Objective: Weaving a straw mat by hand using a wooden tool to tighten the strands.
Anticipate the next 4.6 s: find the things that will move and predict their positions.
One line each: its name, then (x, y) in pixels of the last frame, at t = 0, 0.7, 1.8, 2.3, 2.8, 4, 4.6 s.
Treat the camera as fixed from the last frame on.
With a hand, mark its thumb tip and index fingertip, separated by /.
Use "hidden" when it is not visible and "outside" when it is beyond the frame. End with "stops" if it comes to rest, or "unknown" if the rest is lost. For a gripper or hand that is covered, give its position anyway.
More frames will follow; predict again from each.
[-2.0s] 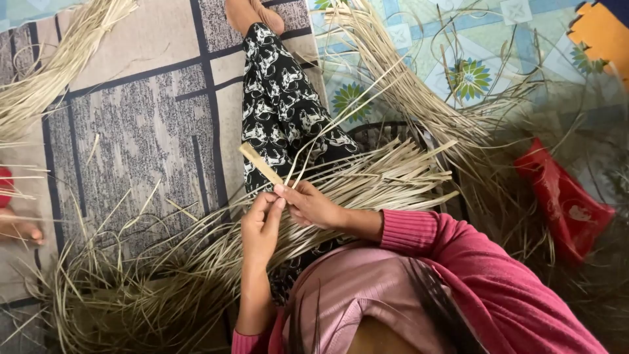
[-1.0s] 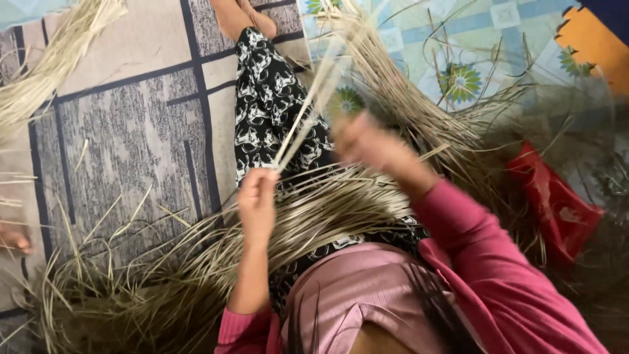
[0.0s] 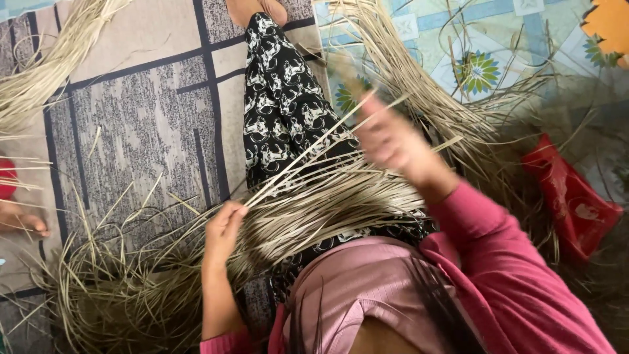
flat wooden stick tool: (354, 87) (281, 151) (455, 26) (288, 148) (287, 150) (290, 147) (374, 84)
pair of thin straw strands: (305, 157) (308, 151) (339, 100) (249, 170) (238, 184) (318, 163) (308, 162)
left hand: (242, 209)/(249, 209) (291, 180)/(295, 188) (245, 152)/(247, 155) (299, 169)/(299, 165) (291, 176)/(293, 165) (309, 170)/(310, 175) (254, 191)/(256, 188)
right hand: (370, 112)/(347, 86) (298, 170)/(305, 185) (463, 38)/(441, 61) (306, 153)/(303, 179) (308, 155)/(319, 173) (313, 156)/(314, 182) (396, 83)/(397, 117)

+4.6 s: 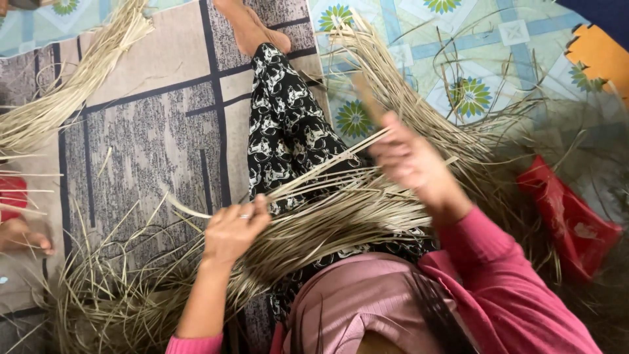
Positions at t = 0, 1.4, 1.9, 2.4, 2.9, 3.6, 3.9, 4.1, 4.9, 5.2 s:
flat wooden stick tool: (371, 103) (360, 107) (275, 172) (270, 184) (274, 184) (284, 182) (316, 150) (355, 114) (291, 169) (289, 176)
pair of thin straw strands: (310, 175) (300, 181) (306, 178) (302, 182) (312, 184) (300, 204) (302, 196) (316, 180) (325, 167) (320, 183)
left hand: (258, 203)/(259, 201) (232, 225)/(241, 223) (289, 208)/(283, 197) (285, 214)/(288, 211) (290, 221)/(293, 220) (289, 215)/(292, 216) (272, 216)/(273, 218) (261, 214)/(264, 217) (304, 202)/(307, 200) (298, 210)/(303, 211)
right hand: (391, 103)/(392, 133) (370, 120)/(375, 147) (288, 193)/(292, 207) (289, 208)/(293, 218) (295, 210)/(300, 221) (304, 196)/(321, 215) (333, 163)/(348, 184) (371, 117)/(382, 147) (303, 188)/(316, 211) (308, 196)/(319, 210)

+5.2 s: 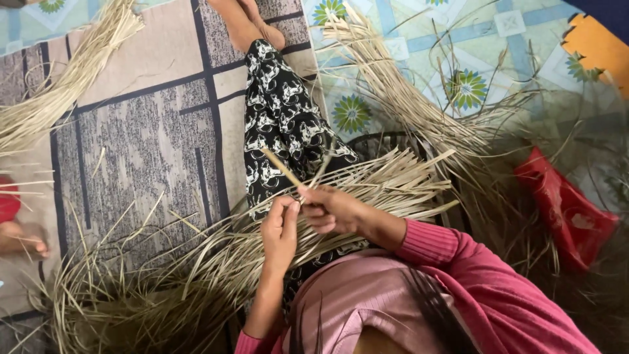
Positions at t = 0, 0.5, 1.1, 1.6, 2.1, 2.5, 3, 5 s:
flat wooden stick tool: (284, 170) (423, 44) (287, 178) (326, 132) (430, 77) (293, 169) (340, 123) (276, 173)
pair of thin straw strands: (316, 177) (328, 143) (301, 195) (305, 190) (301, 167) (261, 204) (309, 190) (312, 176)
left hand: (294, 205)/(300, 206) (253, 201)/(255, 200) (294, 203)/(295, 196) (288, 214)/(284, 207) (274, 198)/(273, 201) (309, 191)/(310, 194) (275, 222)/(274, 221) (284, 208)/(282, 199)
right hand: (304, 190)/(316, 204) (426, 68)/(410, 85) (299, 182)/(307, 204) (357, 134)/(348, 147) (455, 74)/(429, 94) (312, 177)/(315, 204) (362, 125)/(358, 145) (291, 196)/(301, 217)

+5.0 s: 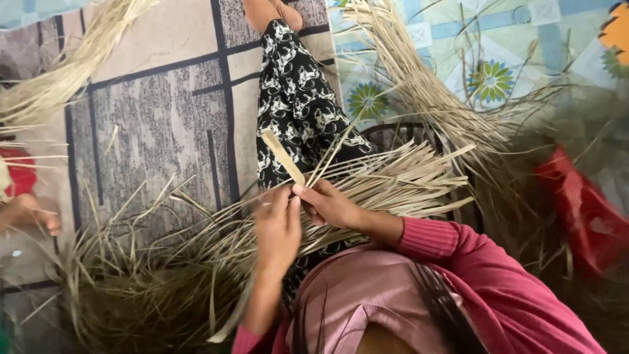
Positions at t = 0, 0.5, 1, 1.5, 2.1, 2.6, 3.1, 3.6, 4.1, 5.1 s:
flat wooden stick tool: (285, 160) (292, 169) (431, 49) (314, 150) (330, 144) (443, 59) (311, 154) (373, 104) (354, 133) (388, 90)
pair of thin straw strands: (322, 165) (323, 183) (331, 133) (322, 174) (319, 184) (343, 136) (335, 169) (322, 171) (318, 153) (312, 181)
left hand: (293, 197)/(290, 187) (301, 205)/(303, 206) (256, 191)/(259, 189) (311, 178)/(315, 172) (299, 198)/(297, 194) (273, 195)/(271, 191) (319, 183)/(319, 179) (266, 208)/(264, 201) (303, 183)/(307, 192) (246, 225)/(247, 221)
right hand: (300, 185)/(309, 206) (312, 187)/(316, 207) (433, 68)/(417, 97) (321, 161)/(320, 181) (347, 147)/(354, 162) (451, 79)/(438, 101) (326, 163)/(333, 187) (386, 101)/(386, 115) (374, 130)/(369, 169) (395, 101)/(400, 122)

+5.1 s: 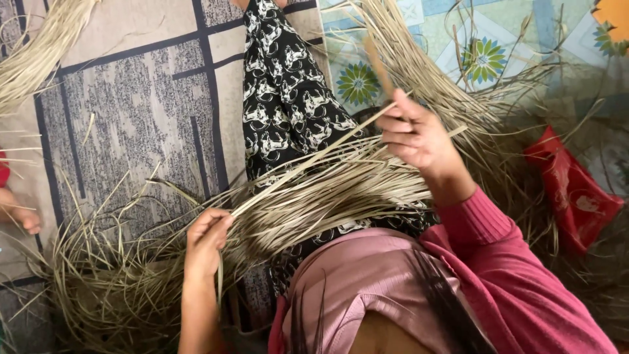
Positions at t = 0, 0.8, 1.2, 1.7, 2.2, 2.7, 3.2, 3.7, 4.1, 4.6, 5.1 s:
flat wooden stick tool: (380, 71) (285, 164) (297, 141) (340, 86) (289, 136) (304, 140) (315, 126) (375, 83) (379, 78) (298, 132) (277, 145)
pair of thin straw strands: (300, 169) (312, 171) (306, 184) (286, 170) (314, 150) (328, 160) (308, 175) (307, 156) (269, 166) (98, 140) (290, 158)
left hand: (231, 217)/(232, 213) (298, 196)/(302, 196) (293, 196)/(296, 194) (228, 210)/(228, 209) (297, 176)/(300, 170) (316, 179)/(319, 180) (289, 185)/(289, 187) (231, 183)/(231, 185) (156, 180)/(162, 188) (70, 212)/(77, 202) (290, 169)/(292, 167)
right hand: (387, 83)/(392, 105) (304, 182)/(311, 197) (320, 159)/(333, 178) (352, 118)/(357, 132) (302, 164)/(302, 174) (320, 164)/(319, 175) (332, 138)/(352, 167) (394, 99)/(394, 126) (382, 102)/(385, 101) (316, 145)/(312, 161) (306, 163)/(306, 174)

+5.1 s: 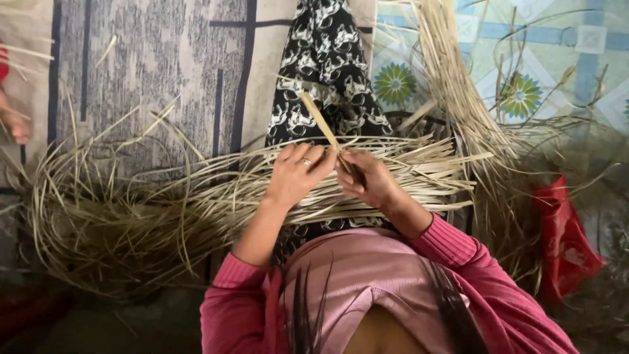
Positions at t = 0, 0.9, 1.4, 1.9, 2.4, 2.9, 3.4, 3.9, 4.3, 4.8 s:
flat wooden stick tool: (321, 126) (367, 108) (587, 77) (319, 129) (339, 113) (464, 74) (369, 112) (381, 115) (381, 106) (431, 88)
pair of thin straw strands: (332, 143) (350, 151) (191, 98) (340, 131) (344, 148) (288, 126) (235, 71) (379, 129) (396, 136) (372, 135)
left hand: (330, 154)/(332, 152) (318, 161)/(320, 159) (141, 156)/(142, 157) (326, 153)/(323, 144) (323, 159)/(328, 156) (191, 139)/(195, 142) (264, 126)/(262, 134) (369, 135)/(370, 140) (376, 148)/(377, 150) (317, 142)/(315, 147)
right hand: (345, 153)/(341, 164) (397, 126)/(401, 156) (563, 106)/(556, 126) (344, 155)/(336, 172) (361, 137)/(367, 171) (489, 100)/(484, 124) (381, 124)/(382, 151) (405, 129)/(373, 144) (386, 135)/(374, 153) (451, 107)/(447, 140)

